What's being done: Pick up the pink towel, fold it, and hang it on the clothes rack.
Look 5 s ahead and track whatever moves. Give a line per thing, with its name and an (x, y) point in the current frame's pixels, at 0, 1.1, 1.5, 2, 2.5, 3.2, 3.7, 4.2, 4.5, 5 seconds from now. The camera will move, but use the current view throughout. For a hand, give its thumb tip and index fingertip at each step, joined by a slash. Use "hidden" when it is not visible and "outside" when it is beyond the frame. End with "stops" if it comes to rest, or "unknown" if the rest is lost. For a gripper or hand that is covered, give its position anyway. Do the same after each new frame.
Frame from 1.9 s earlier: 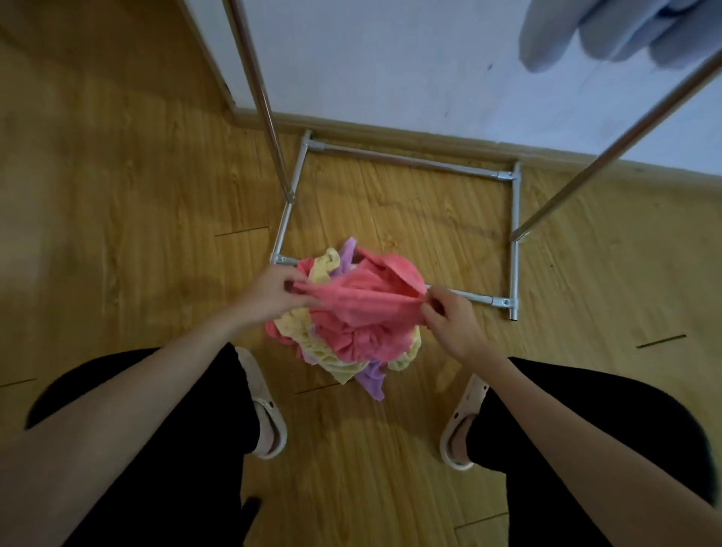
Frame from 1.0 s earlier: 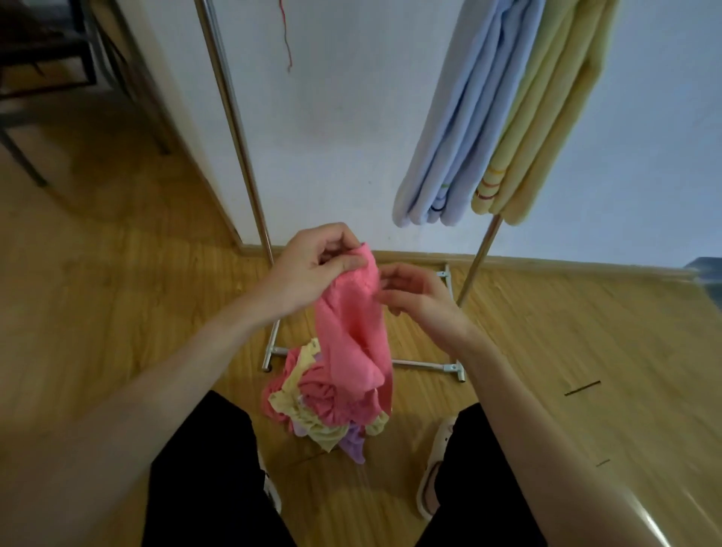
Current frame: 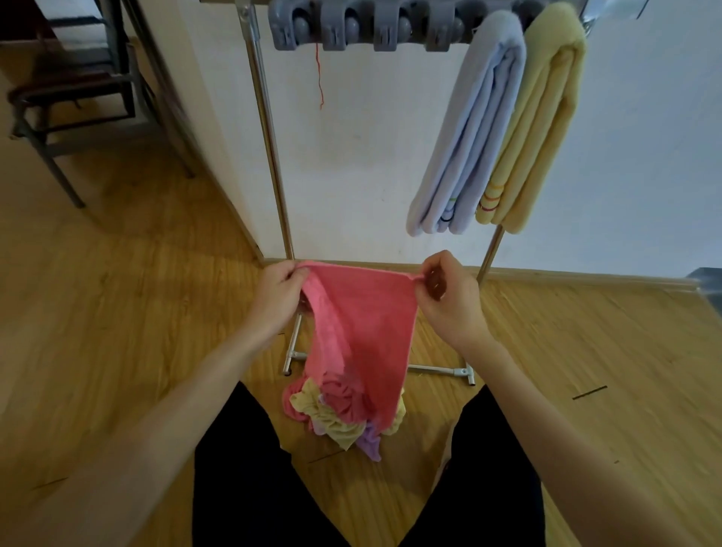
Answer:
pink towel: (361, 327) (345, 334) (361, 318) (386, 305) (381, 333) (392, 349) (375, 338) (375, 305) (390, 294) (388, 305)
left hand: (303, 268)/(316, 278) (316, 229)/(335, 240) (300, 225)/(311, 241) (318, 170)/(306, 193) (360, 257)/(412, 254) (387, 299)/(390, 306) (409, 224)/(397, 229) (408, 191)/(395, 198) (411, 190)/(407, 180) (368, 311)/(368, 286)
right hand: (420, 281)/(423, 274) (361, 345)/(370, 339) (419, 266)/(424, 268) (464, 192)/(469, 181) (438, 219)/(424, 219) (427, 232)/(413, 229) (413, 216)/(411, 212) (409, 219)/(402, 195) (437, 197)/(420, 183) (414, 199)/(408, 193)

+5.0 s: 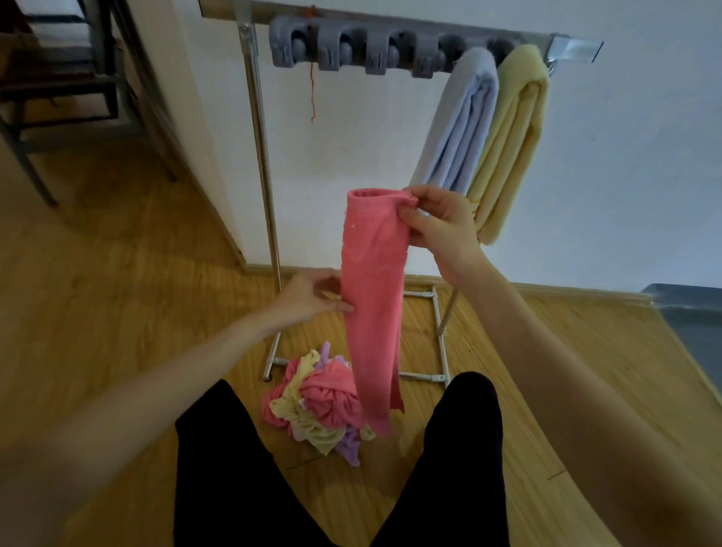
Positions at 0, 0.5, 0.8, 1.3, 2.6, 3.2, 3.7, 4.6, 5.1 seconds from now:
pink towel: (373, 305) (399, 295) (370, 305) (412, 315) (436, 41) (431, 62) (429, 94) (382, 160) (375, 188)
left hand: (354, 311)/(354, 288) (361, 311)/(362, 306) (374, 276)/(372, 279) (395, 278)/(394, 282) (371, 80)/(394, 73) (395, 66)/(419, 40) (407, 119)/(422, 99) (349, 197)/(342, 192) (359, 215)/(357, 210)
right hand: (400, 207)/(394, 202) (492, 255)/(492, 242) (442, 336)/(447, 322) (392, 303)/(370, 284) (441, 103)/(429, 95) (434, 101)/(446, 48) (424, 135)/(432, 102) (403, 179)/(413, 171) (395, 218)/(393, 221)

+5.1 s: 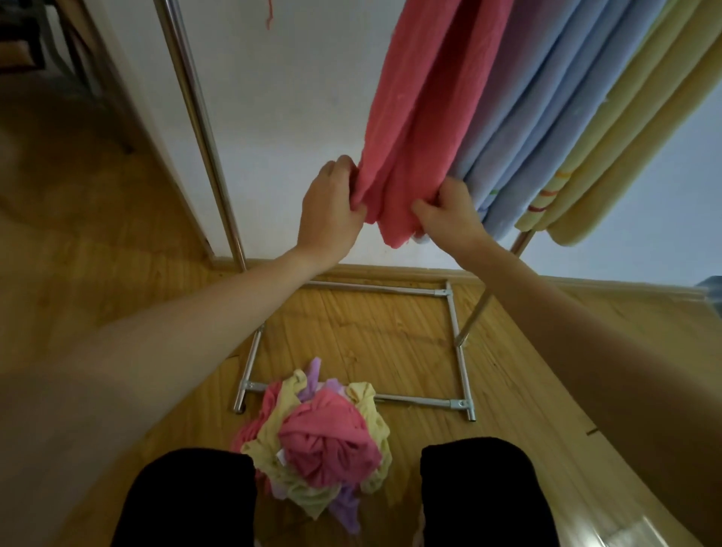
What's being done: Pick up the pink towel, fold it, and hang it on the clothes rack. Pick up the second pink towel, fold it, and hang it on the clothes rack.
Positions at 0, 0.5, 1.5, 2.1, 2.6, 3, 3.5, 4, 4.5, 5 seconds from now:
pink towel: (423, 118) outside stops
pink towel: (328, 440) (328, 440) (327, 430) (316, 420) (303, 408) (316, 430) (363, 456) (334, 477) (336, 527) outside
left hand: (356, 200)/(354, 191) (339, 280)/(340, 266) (307, 428)/(305, 424) (280, 396)/(275, 411) (255, 323)/(275, 330) (175, 301)/(205, 306) (270, 333)/(295, 328) outside/(322, 399) (258, 489)/(278, 449) (187, 410)/(223, 405)
right hand: (419, 204)/(416, 210) (403, 280)/(401, 265) (347, 446)/(350, 443) (366, 380)/(369, 389) (389, 404)/(404, 402) (431, 433)/(452, 457) (431, 290)/(434, 327) (393, 194)/(381, 260) (492, 236)/(491, 279) (415, 447)/(419, 431)

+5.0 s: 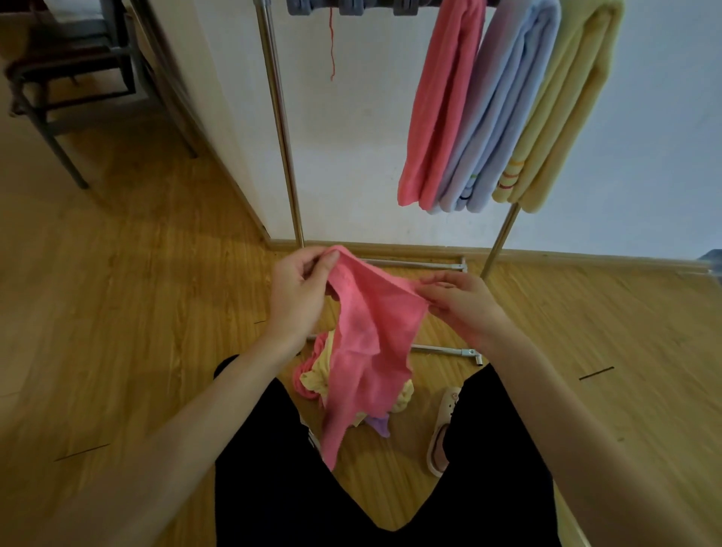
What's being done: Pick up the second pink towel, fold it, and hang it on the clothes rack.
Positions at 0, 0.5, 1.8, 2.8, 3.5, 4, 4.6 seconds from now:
pink towel: (367, 333) (340, 324) (363, 308) (392, 308) (397, 317) (388, 313) (388, 305)
left hand: (332, 252)/(346, 247) (309, 232)/(323, 235) (305, 220)/(310, 217) (392, 246)/(417, 220) (385, 283)/(382, 278) (405, 227)/(398, 232) (414, 204)/(400, 210)
right hand: (415, 291)/(417, 283) (399, 296)/(395, 292) (415, 254)/(419, 253) (443, 202)/(434, 198) (426, 210)/(419, 208) (417, 207)/(416, 202) (418, 202)/(404, 196)

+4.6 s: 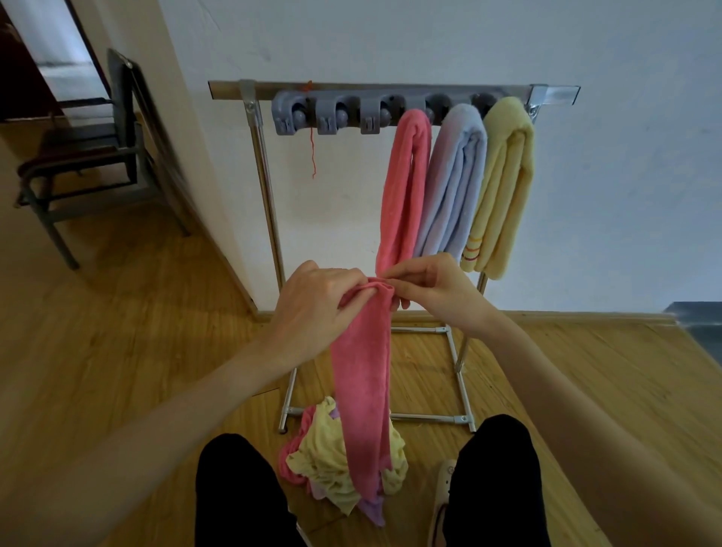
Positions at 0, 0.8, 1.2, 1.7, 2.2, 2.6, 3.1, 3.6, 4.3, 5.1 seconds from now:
pink towel: (364, 378) (361, 348) (363, 357) (387, 361) (353, 377) (364, 390) (387, 314) (396, 183) (429, 206) (430, 215)
left hand: (380, 287)/(371, 291) (344, 302)/(330, 257) (354, 392)/(354, 374) (358, 361)/(352, 366) (390, 341)/(381, 346) (387, 346)/(383, 354) (355, 295)/(379, 283) (349, 193)/(371, 174) (378, 104)/(391, 95) (390, 186)/(399, 156)
right hand: (386, 284)/(374, 278) (379, 270)/(374, 262) (384, 275)/(377, 266) (471, 337)/(472, 324) (418, 374)/(416, 364) (385, 361)/(389, 370) (445, 293)/(450, 289) (457, 177)/(424, 186) (443, 141)/(440, 113) (434, 175)/(432, 143)

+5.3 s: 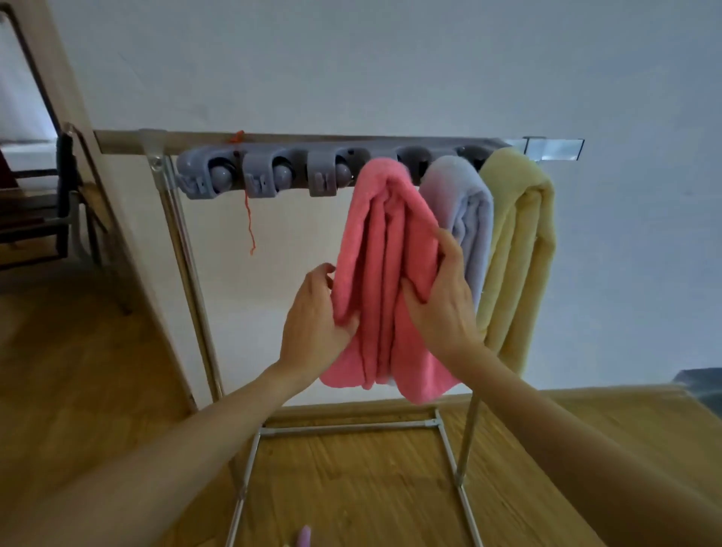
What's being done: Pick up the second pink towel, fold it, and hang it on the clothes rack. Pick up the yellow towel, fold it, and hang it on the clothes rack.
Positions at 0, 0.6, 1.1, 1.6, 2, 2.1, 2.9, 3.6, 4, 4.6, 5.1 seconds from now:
pink towel: (380, 288) (380, 288) (359, 288) (330, 294) (347, 371) (379, 310) stops
pink towel: (412, 288) (412, 315) (381, 336) (348, 315) (358, 371) (408, 302) stops
left hand: (361, 308)/(335, 271) (389, 342)/(368, 319) (335, 328)/(317, 318) (304, 319)/(299, 309) (360, 370)/(348, 352) (345, 410)/(339, 380) outside outside outside (223, 518)/(208, 493) (323, 544)/(313, 518)
right hand: (410, 275)/(430, 229) (425, 310)/(441, 313) (426, 335)/(425, 330) (383, 327)/(385, 304) (388, 354)/(385, 350) (393, 389)/(390, 377) outside outside outside outside (415, 538)/(413, 525)

